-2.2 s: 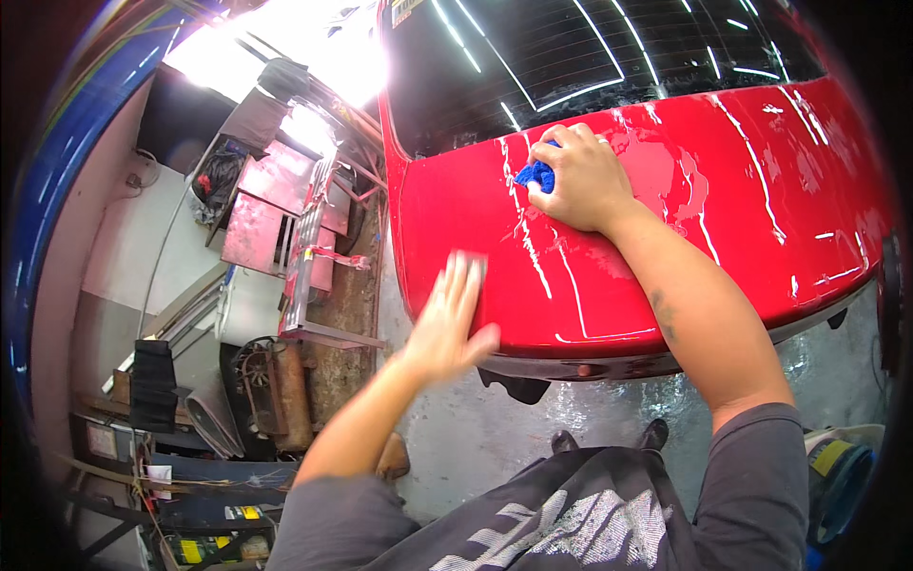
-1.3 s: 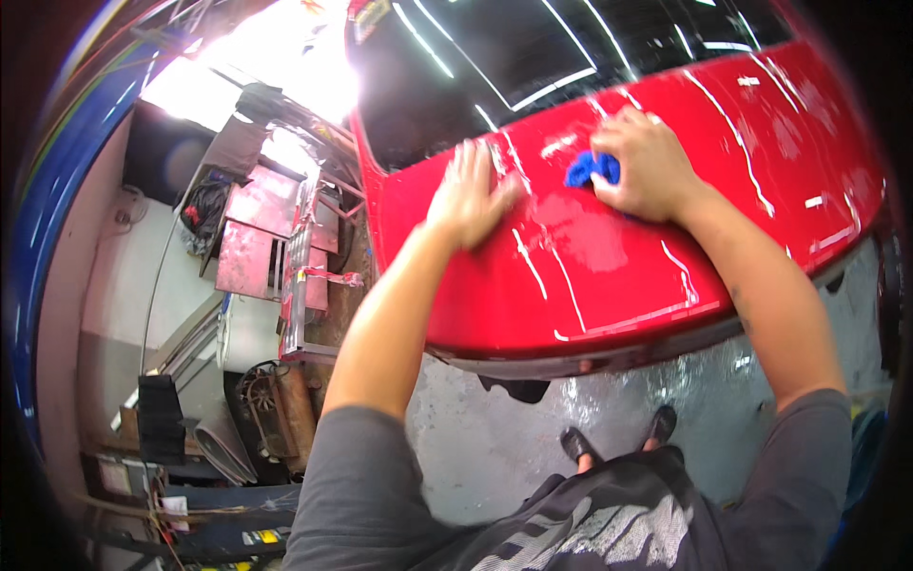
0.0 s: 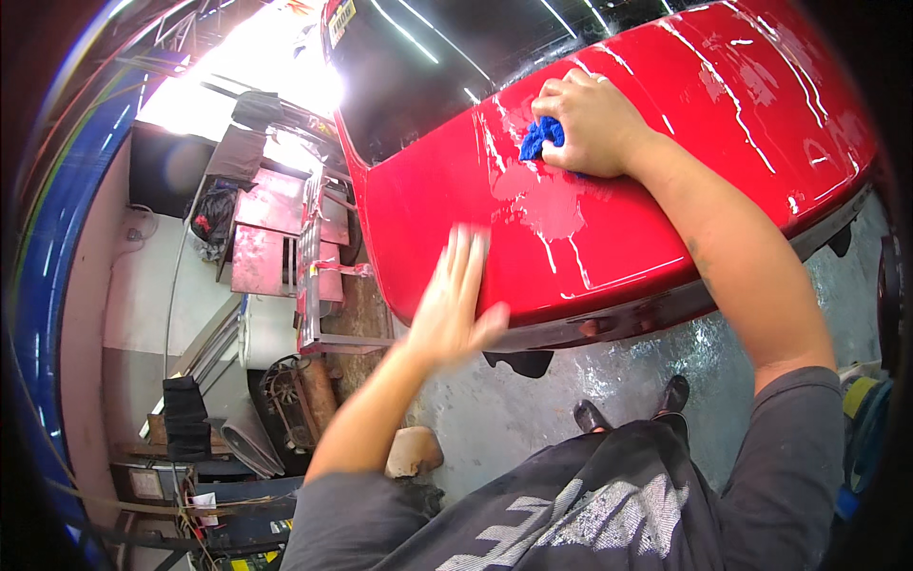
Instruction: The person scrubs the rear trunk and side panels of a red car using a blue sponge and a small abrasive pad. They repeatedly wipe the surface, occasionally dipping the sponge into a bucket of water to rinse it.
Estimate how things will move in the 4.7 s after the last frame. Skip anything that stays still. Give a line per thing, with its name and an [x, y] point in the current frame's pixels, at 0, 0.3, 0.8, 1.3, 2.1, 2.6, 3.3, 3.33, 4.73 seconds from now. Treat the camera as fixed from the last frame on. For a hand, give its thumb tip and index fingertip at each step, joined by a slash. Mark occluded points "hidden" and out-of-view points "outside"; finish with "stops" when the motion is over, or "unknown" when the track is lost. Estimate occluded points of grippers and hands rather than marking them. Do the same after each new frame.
blue sponge cloth: [544, 138] [514, 148] [660, 195] [819, 504] [839, 459] [846, 441] hidden hidden [464, 258]
small gray abrasive pad: [474, 240] [417, 163] [465, 298] [484, 400] [680, 484] [616, 565] [576, 486] [564, 480] [418, 326]
left hand: [507, 311]/[476, 238] [452, 188]/[421, 154] [491, 349]/[469, 292] [492, 414]/[485, 387] [678, 491]/[674, 471] [616, 565]/[606, 551] [563, 488]/[555, 477] [553, 480]/[546, 469] [451, 316]/[399, 312]
right hand: [551, 146]/[545, 110] [523, 156]/[517, 118] [668, 226]/[670, 168] unknown

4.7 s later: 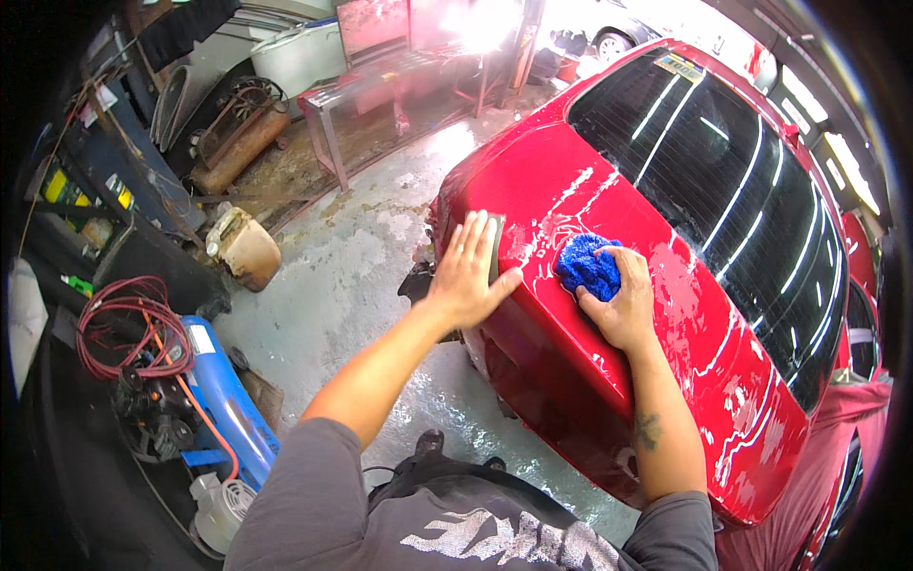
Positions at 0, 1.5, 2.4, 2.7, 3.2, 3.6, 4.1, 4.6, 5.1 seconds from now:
blue sponge cloth: [588, 268] [616, 218] [621, 220] [619, 215] [626, 223] [619, 256] [634, 264] [571, 127] [537, 162]
small gray abrasive pad: [491, 238] [551, 123] [558, 137] [569, 129] [500, 211] [520, 207] [733, 363] [622, 261] [538, 181]
left hand: [518, 267]/[492, 214] [559, 160]/[556, 127] [549, 171]/[558, 138] [563, 170]/[570, 138] [485, 231]/[501, 208] [521, 208]/[518, 206] [625, 304]/[651, 267] [564, 147]/[574, 127] [519, 175]/[542, 162]
right hand: [585, 291]/[604, 254] [614, 238]/[636, 217] [615, 240]/[638, 219] [615, 233]/[638, 215] [608, 235]/[638, 220] [562, 260]/[593, 213] [734, 354]/[745, 352] [620, 262]/[639, 266] [513, 201]/[538, 179]

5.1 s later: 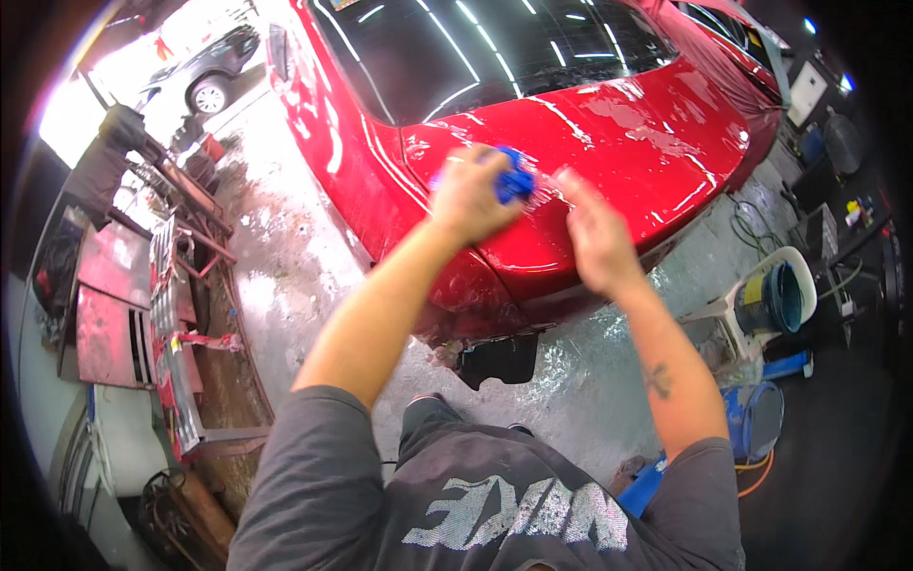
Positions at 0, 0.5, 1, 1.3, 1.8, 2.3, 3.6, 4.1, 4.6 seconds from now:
blue sponge cloth: [505, 177] [387, 97] [378, 100] [380, 100] [385, 119] [538, 73] [469, 16] [473, 18] [484, 37]
small gray abrasive pad: [565, 186] [435, 148] [409, 127] [407, 125] [441, 123] [451, 149] [499, 101] hidden hidden
left hand: [515, 204]/[506, 172] [393, 106]/[386, 86] [385, 110]/[377, 90] [385, 111]/[379, 90] [398, 146]/[395, 116] [528, 90]/[539, 68] [470, 26]/[470, 8] [477, 26]/[473, 8] [482, 52]/[483, 31]
right hand: [577, 222]/[565, 184] [429, 191]/[427, 160] [405, 170]/[409, 141] [402, 167]/[407, 139] [433, 135]/[451, 119] [423, 160]/[452, 151] [474, 115]/[503, 108] [558, 93]/[579, 97] [599, 83]/[614, 88]

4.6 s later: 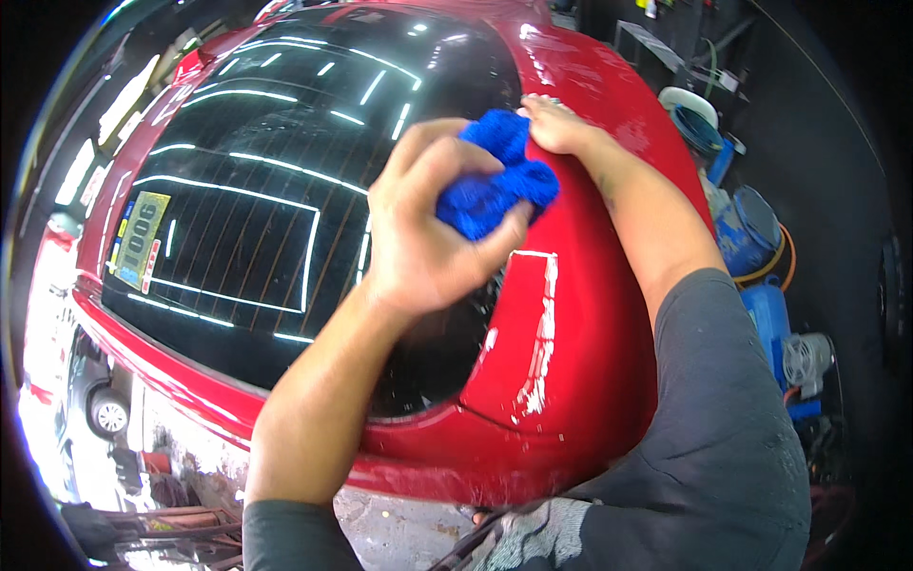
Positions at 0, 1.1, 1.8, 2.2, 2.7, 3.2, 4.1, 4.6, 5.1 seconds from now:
blue sponge cloth: [492, 177] [489, 175] [529, 217] [523, 191] [459, 170] [612, 296] [728, 293] [730, 286] [719, 275]
small gray abrasive pad: hidden hidden [532, 301] [534, 273] [567, 331] [597, 390] hidden hidden [703, 364]
left hand: [509, 210]/[488, 166] [495, 207]/[476, 168] [544, 236]/[510, 196] [536, 221]/[506, 179] [470, 196]/[451, 159] [598, 314]/[602, 282] [730, 308]/[721, 289] [730, 306]/[736, 271] [721, 288]/[720, 267]
right hand: [517, 115]/[522, 107] [521, 104]/[526, 96] [508, 342]/[519, 295] [502, 321]/[514, 273] [519, 86]/[525, 85] [580, 446]/[586, 390] [725, 345]/[727, 312] [712, 347]/[708, 320] [696, 387]/[700, 354]

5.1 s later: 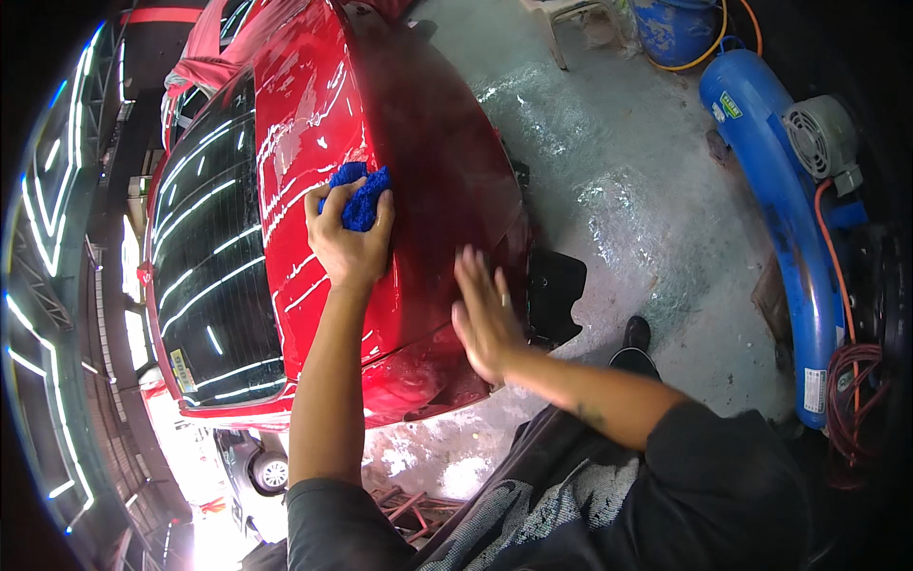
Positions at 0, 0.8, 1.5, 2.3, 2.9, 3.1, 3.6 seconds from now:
blue sponge cloth: [357, 197] [363, 194] [366, 208] [375, 201] [376, 200] [378, 194] [369, 201]
left hand: [386, 194]/[362, 181] [390, 195]/[366, 183] [387, 212]/[373, 195] [398, 219]/[376, 188] [398, 220]/[379, 185] [399, 212]/[381, 181] [391, 201]/[375, 183]
right hand: [458, 297]/[466, 251] [477, 281]/[483, 247] [501, 236]/[502, 229] [504, 212]/[510, 200] [510, 212]/[513, 206] [512, 200]/[517, 194] [487, 258]/[494, 231]

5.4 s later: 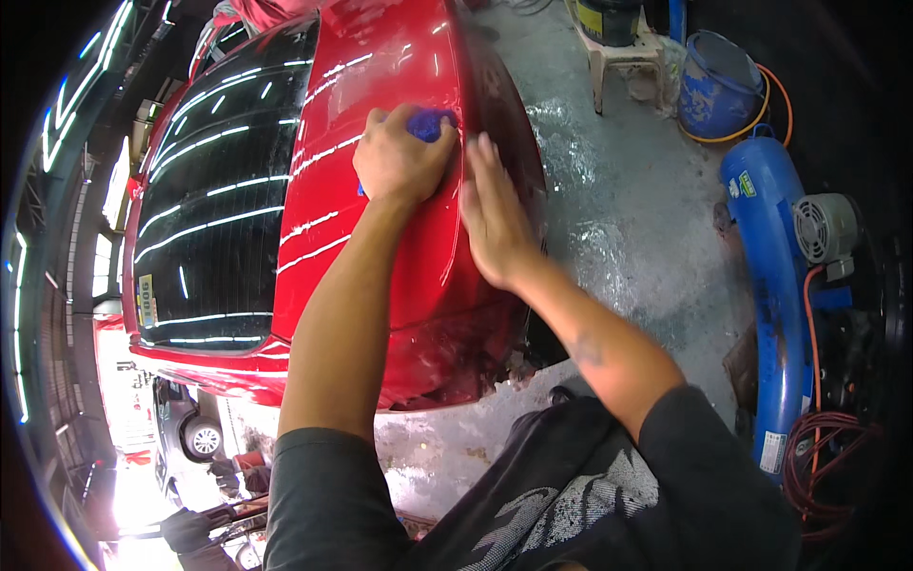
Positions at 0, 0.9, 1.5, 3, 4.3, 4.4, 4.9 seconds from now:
blue sponge cloth: [425, 128] [399, 56] [398, 56] [410, 42] [439, 161] [435, 162] [435, 90]
small gray abrasive pad: hidden hidden [479, 112] hidden [491, 283] hidden hidden
left hand: [445, 125]/[414, 114] [413, 50]/[385, 55] [410, 53]/[388, 56] [436, 44]/[419, 35] [473, 155]/[440, 152] [468, 155]/[437, 155] [462, 80]/[433, 83]
right hand: [463, 195]/[477, 146] [435, 39]/[441, 19] [474, 150]/[474, 106] [482, 69]/[484, 58] [467, 327]/[478, 268] [463, 263]/[478, 208] [473, 108]/[473, 79]

